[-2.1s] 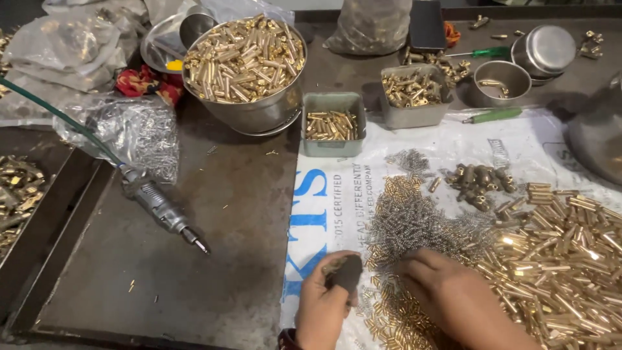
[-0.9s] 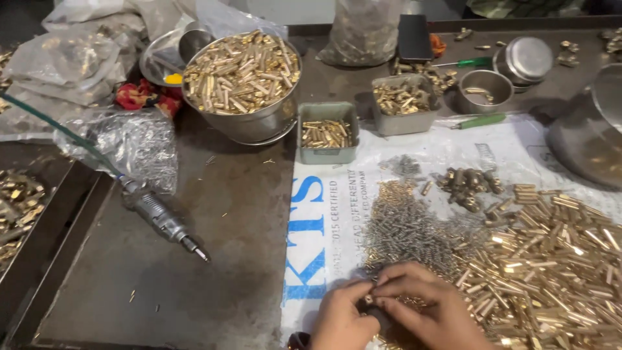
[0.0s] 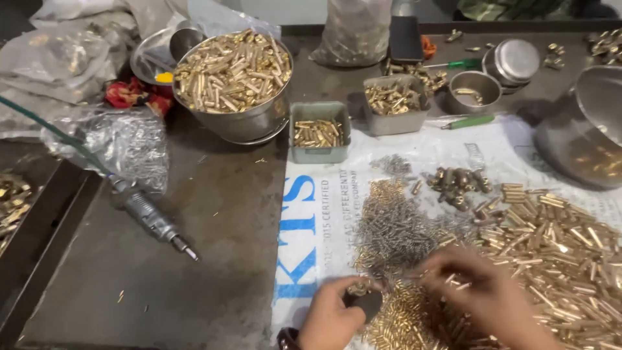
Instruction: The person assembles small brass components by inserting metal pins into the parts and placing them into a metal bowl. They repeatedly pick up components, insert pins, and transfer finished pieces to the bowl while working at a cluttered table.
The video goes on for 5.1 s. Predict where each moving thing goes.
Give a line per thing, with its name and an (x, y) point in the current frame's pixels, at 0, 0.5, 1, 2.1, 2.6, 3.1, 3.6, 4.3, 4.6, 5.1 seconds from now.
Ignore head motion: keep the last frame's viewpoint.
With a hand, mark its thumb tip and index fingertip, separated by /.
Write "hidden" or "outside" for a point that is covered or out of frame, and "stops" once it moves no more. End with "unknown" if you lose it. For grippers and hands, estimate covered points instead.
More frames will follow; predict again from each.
bunch of brass lock cylinders: (360, 289) (368, 314) (336, 299) (340, 300) (345, 310) (340, 309) (365, 294) (361, 290) (364, 293) (341, 286)
left hand: (364, 311)/(376, 286) (384, 329)/(389, 317) (321, 259)/(347, 287) (333, 258)/(351, 290) (338, 263)/(354, 282) (342, 277)/(351, 296) (375, 308)/(375, 277) (364, 306)/(368, 285) (367, 311)/(371, 288) (357, 300)/(360, 283)
right hand: (432, 278)/(429, 265) (386, 312)/(376, 299) (375, 293)/(367, 278) (371, 291)/(362, 276) (357, 295)/(358, 286) (464, 210)/(468, 202) (397, 265)/(399, 247) (388, 294)/(382, 275) (386, 292)/(382, 280) (449, 243)/(447, 232)

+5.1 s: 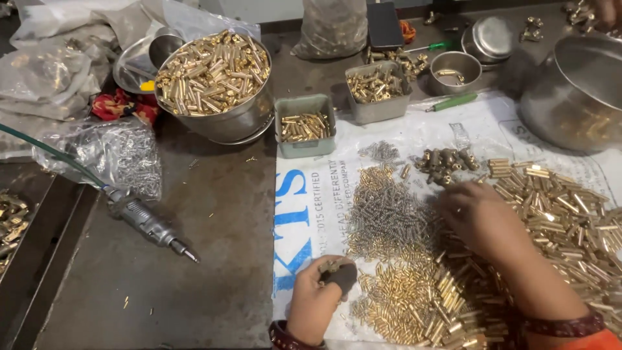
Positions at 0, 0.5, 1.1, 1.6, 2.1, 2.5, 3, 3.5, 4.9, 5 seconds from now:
bunch of brass lock cylinders: (332, 268) (342, 278) (354, 288) (358, 284) (359, 288) (334, 290) (328, 285) (332, 290) (279, 252) (275, 247)
left hand: (348, 280)/(350, 264) (353, 288)/(363, 274) (367, 301)/(371, 284) (365, 300)/(370, 285) (361, 307)/(374, 289) (338, 260)/(351, 273) (316, 249)/(340, 268) (323, 251)/(345, 278) (269, 231)/(287, 231) (266, 221)/(267, 210)
right hand: (433, 217)/(431, 207) (421, 229)/(420, 219) (374, 272)/(360, 265) (373, 275)/(360, 266) (377, 281)/(362, 271) (386, 258)/(379, 247) (387, 270)/(379, 263) (371, 258)/(371, 252) (473, 160)/(474, 151) (464, 172)/(462, 161)

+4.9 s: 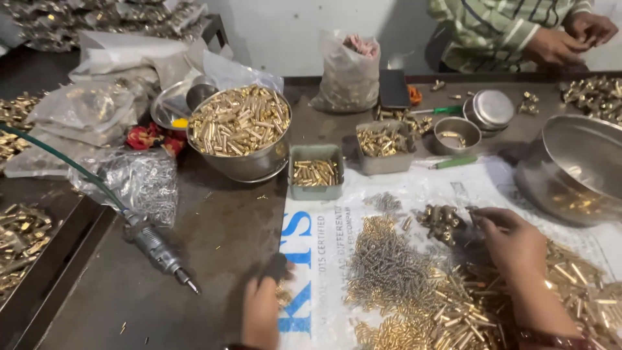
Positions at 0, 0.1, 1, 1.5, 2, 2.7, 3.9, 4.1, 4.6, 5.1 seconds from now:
bunch of brass lock cylinders: (282, 290) (279, 285) (258, 257) stops
bunch of brass lock cylinders: hidden hidden (340, 285) (348, 289) (365, 307) hidden (362, 312) (350, 305) (342, 302) (354, 314)
left hand: (275, 267)/(292, 269) (274, 256)/(275, 246) (348, 302)/(353, 282) (350, 309)/(353, 288) (369, 321)/(374, 302) (332, 291)/(351, 278) (362, 295)/(370, 312) (348, 282)/(361, 298) (339, 283)/(355, 302) (349, 289)/(359, 307)
right hand: (480, 222)/(481, 214) (471, 233)/(469, 222) (386, 307)/(378, 287) (397, 286)/(392, 259) (389, 307)/(383, 294) (436, 278)/(433, 267) (385, 311)/(376, 289) (385, 317)/(382, 304) (384, 329)/(383, 316) (372, 315)/(369, 301)

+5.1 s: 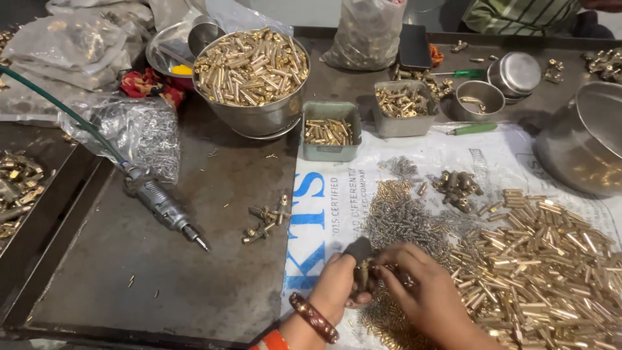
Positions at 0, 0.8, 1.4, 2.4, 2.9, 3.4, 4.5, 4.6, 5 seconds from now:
bunch of brass lock cylinders: (363, 274) (359, 269) hidden (345, 265) (246, 196) stops
left hand: (358, 250)/(368, 268) (352, 237)/(376, 265) (359, 241)/(379, 255) (334, 229)/(364, 258) (280, 228)/(293, 201) (350, 247)/(364, 238) (375, 283)/(384, 262) (378, 284)/(386, 265) (378, 275)/(384, 260)
right hand: (384, 275)/(381, 262) (403, 260)/(402, 255) (388, 280)/(387, 264) (390, 284)/(385, 271) (464, 224)/(460, 215) (475, 198)/(477, 189) (381, 270)/(380, 260) (381, 274)/(381, 264) (506, 192)/(508, 180)

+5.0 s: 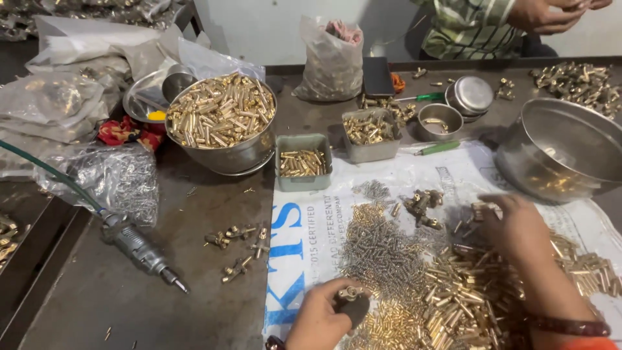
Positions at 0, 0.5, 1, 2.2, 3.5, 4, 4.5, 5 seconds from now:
bunch of brass lock cylinders: (349, 294) (353, 296) (358, 299) (339, 303) (313, 269) (247, 234) stops
bunch of brass lock cylinders: hidden hidden hidden hidden hidden hidden (328, 286) (347, 292)
left hand: (363, 307)/(368, 291) (371, 309)/(373, 300) (360, 319)/(373, 297) (337, 282)/(350, 303) (300, 267)/(320, 261) (329, 282)/(341, 260) (343, 296)/(344, 277) (356, 307)/(353, 291)
right hand: (480, 211)/(481, 199) (477, 227)/(476, 215) (378, 294)/(370, 284) (382, 315)/(381, 306) (405, 247)/(403, 239) (430, 231)/(426, 219) (406, 220)/(404, 209) (365, 285)/(359, 272)

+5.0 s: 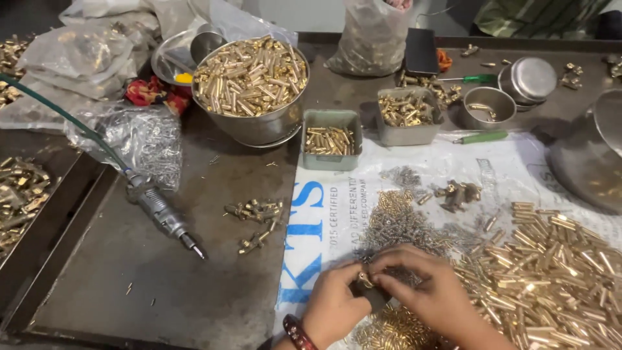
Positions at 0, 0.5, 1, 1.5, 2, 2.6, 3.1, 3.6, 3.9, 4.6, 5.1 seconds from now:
bunch of brass lock cylinders: (364, 280) (363, 276) (370, 280) (380, 284) (374, 302) (358, 290) (362, 294) (367, 298) (358, 285) (354, 273) (357, 270)
left hand: (372, 296)/(371, 279) (371, 293)/(377, 271) (373, 296)/(387, 279) (380, 305)/(387, 286) (374, 283)/(382, 298) (356, 258)/(369, 289) (356, 273)/(364, 278) (365, 271)/(379, 287) (356, 274)/(364, 286) (362, 288)/(376, 271) (368, 283)/(375, 272)
right hand: (385, 275)/(380, 262) (425, 209)/(422, 198) (429, 213)/(429, 199) (402, 273)/(393, 254) (398, 293)/(390, 258) (394, 302)/(392, 287) (377, 295)/(380, 285) (383, 288)/(387, 279) (454, 197)/(464, 191) (463, 204)/(463, 192) (475, 220)/(472, 210)

